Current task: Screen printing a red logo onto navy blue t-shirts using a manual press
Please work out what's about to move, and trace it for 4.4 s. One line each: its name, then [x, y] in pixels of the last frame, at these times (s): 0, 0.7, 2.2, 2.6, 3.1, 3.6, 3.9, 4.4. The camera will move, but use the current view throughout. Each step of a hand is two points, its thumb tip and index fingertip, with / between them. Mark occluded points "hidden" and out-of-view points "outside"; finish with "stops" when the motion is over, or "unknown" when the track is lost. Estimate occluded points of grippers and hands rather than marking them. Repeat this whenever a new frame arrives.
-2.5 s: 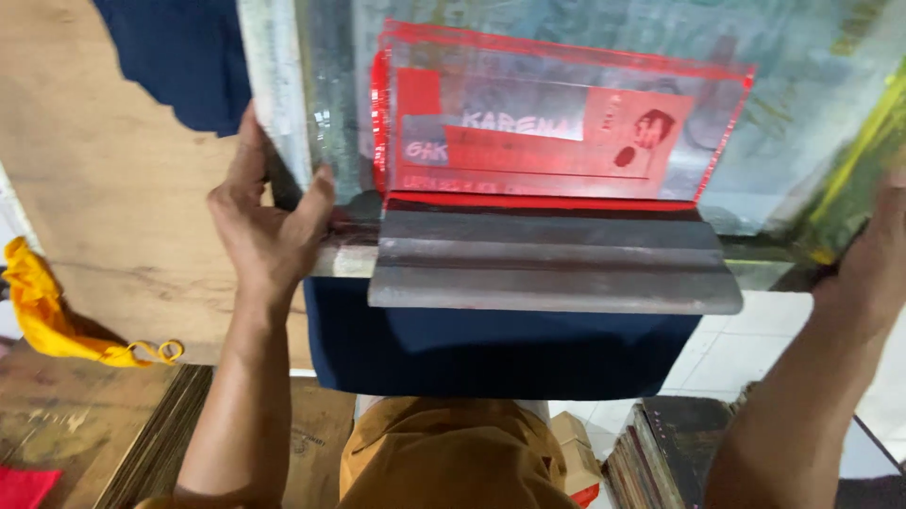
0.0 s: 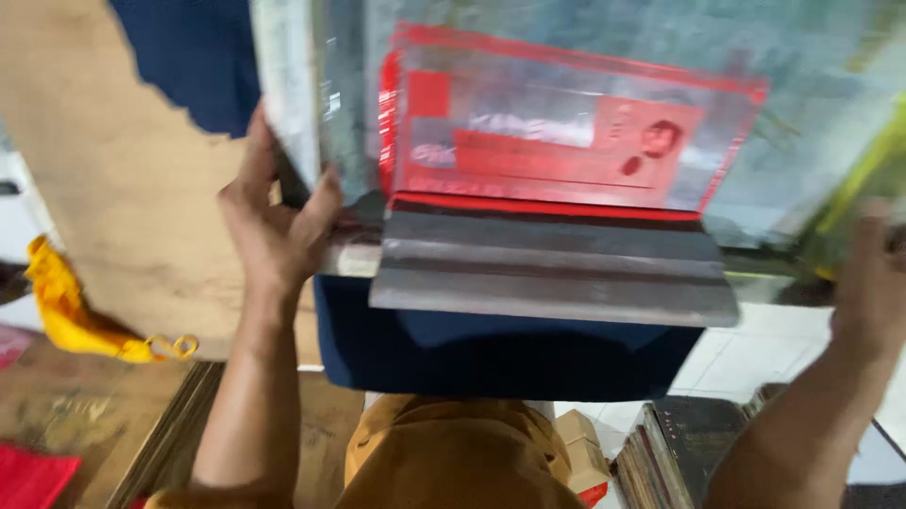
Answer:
screen printing frame with red stencil: [587, 88] [606, 65] [618, 71] [620, 71] [613, 78] [608, 78] [607, 79] [594, 82]
left hand: [332, 171]/[272, 100] [336, 170]/[297, 106] [330, 171]/[310, 127] [334, 169]/[308, 131] [328, 170]/[309, 123] [329, 168]/[304, 120] [332, 168]/[302, 123] [334, 169]/[270, 99]
right hand: [879, 205]/[881, 216] [804, 294]/[781, 291] [803, 285]/[803, 263] [804, 286]/[807, 262] [803, 285]/[801, 263] [798, 286]/[783, 272] [800, 287]/[781, 273] [813, 288]/[798, 259]

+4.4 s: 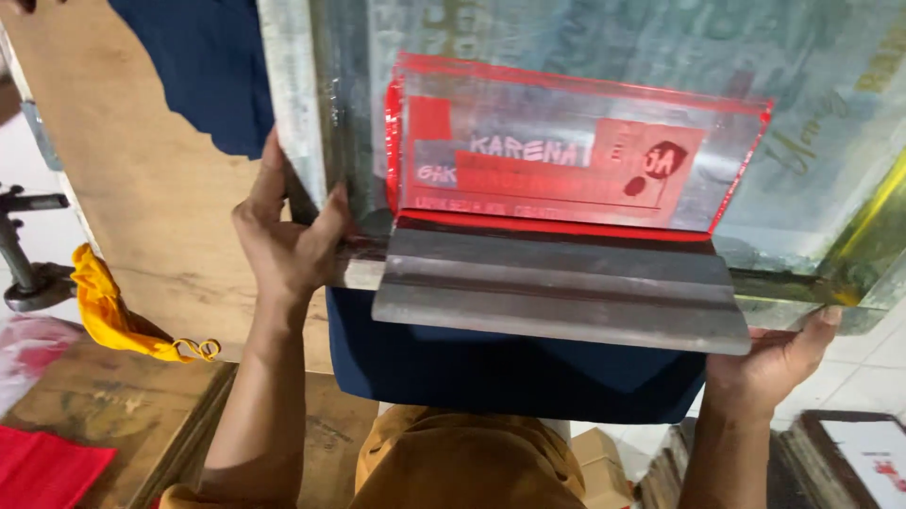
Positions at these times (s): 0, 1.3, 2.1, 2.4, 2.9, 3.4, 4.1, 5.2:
screen printing frame with red stencil: [595, 106] [588, 108] [588, 85] [589, 86] [596, 84] [617, 90] [607, 80] [582, 68]
gray metal squeegee: [558, 286] [558, 286] [558, 286] [558, 286] [558, 286] [586, 219] [584, 147] [551, 232]
left hand: [340, 190]/[283, 125] [334, 190]/[278, 126] [332, 189]/[296, 132] [335, 189]/[294, 139] [334, 188]/[299, 133] [346, 184]/[282, 117] [335, 188]/[277, 120] [330, 179]/[268, 114]
right hand: [831, 318]/[820, 286] [823, 315]/[817, 263] [819, 320]/[800, 277] [811, 318]/[793, 282] [853, 360]/outside [579, 247]/[569, 204] [593, 152]/[581, 129] [556, 272]/[532, 218]

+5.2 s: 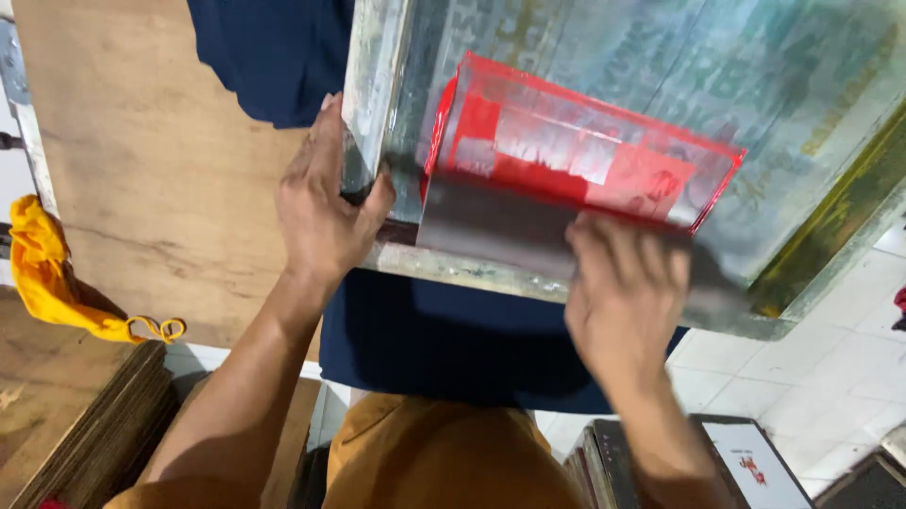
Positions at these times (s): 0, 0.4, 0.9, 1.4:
gray metal squeegee: [578, 243] [611, 159] [551, 282] [545, 282]
left hand: [381, 169]/[335, 97] [381, 168]/[336, 99] [379, 173]/[326, 101] [383, 162]/[358, 93]
right hand: [584, 277]/[571, 229] [637, 199]/[622, 141] [561, 301]/[548, 274] [836, 208]/[858, 272]

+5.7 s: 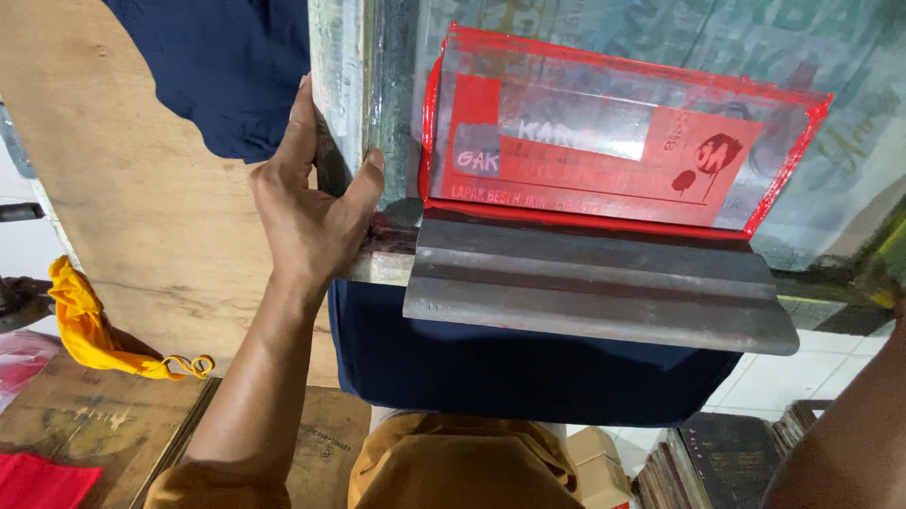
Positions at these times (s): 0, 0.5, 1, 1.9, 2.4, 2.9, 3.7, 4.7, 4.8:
screen printing frame with red stencil: [637, 106] [644, 102] [641, 98] [632, 99] [637, 95] [642, 91] [661, 67] stops
gray metal squeegee: [595, 281] [595, 281] [595, 281] [595, 281] [595, 281] [595, 281] [595, 281] [616, 206] [609, 245]
left hand: [371, 157]/[307, 76] [374, 154]/[314, 77] [358, 154]/[308, 75] [351, 157]/[308, 72] [361, 155]/[301, 73] [357, 155]/[311, 79] [354, 159]/[327, 110] [347, 154]/[289, 74] [353, 150]/[285, 76]

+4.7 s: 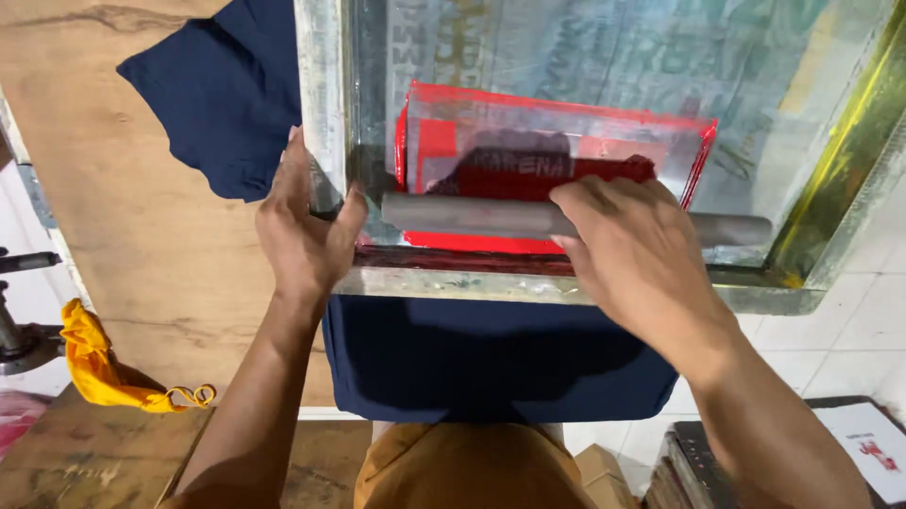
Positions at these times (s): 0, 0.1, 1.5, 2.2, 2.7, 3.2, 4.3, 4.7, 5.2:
screen printing frame with red stencil: [602, 113] [598, 112] [583, 108] [571, 117] [579, 123] [584, 133] [823, 482] [849, 453] outside
gray metal squeegee: [573, 218] [574, 250] [599, 166] [595, 175] [543, 286] [602, 426] stops
left hand: [350, 190]/[302, 129] [356, 186]/[299, 132] [351, 183]/[299, 127] [350, 181]/[297, 126] [351, 184]/[293, 130] [348, 185]/[290, 124] [570, 419]/[573, 367] [604, 419]/[605, 363] [638, 459]/[651, 406]
right hand: [572, 242]/[566, 212] [577, 271]/[568, 237] [598, 189]/[571, 158] [583, 201]/[563, 150] [541, 295]/[524, 273] [828, 203]/[851, 263] unknown

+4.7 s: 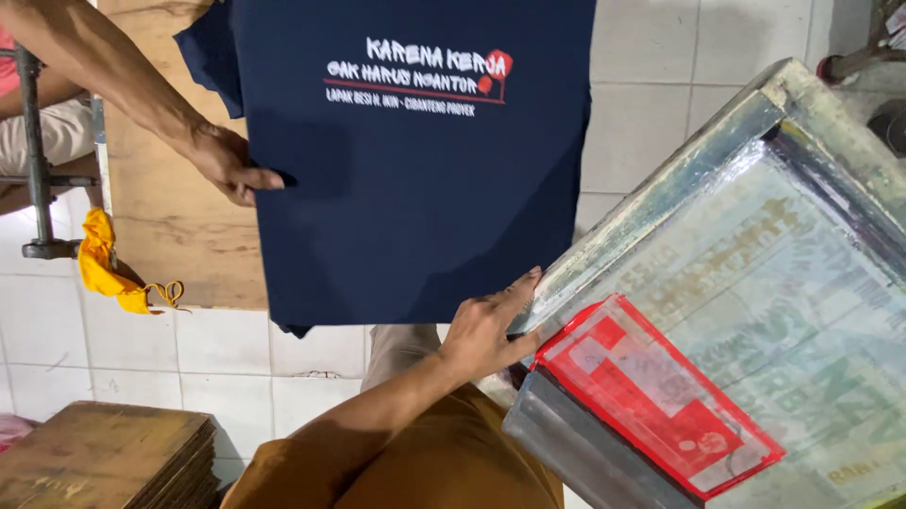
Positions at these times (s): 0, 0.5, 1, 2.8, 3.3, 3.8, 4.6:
screen printing frame with red stencil: [757, 325] [783, 358] [653, 218] [472, 87] [490, 101] [488, 102] [482, 91]
left hand: [541, 330]/[538, 274] [565, 351]/[570, 290] [412, 238]/[405, 182] [319, 125]/[286, 88] [315, 127]/[289, 88] stops

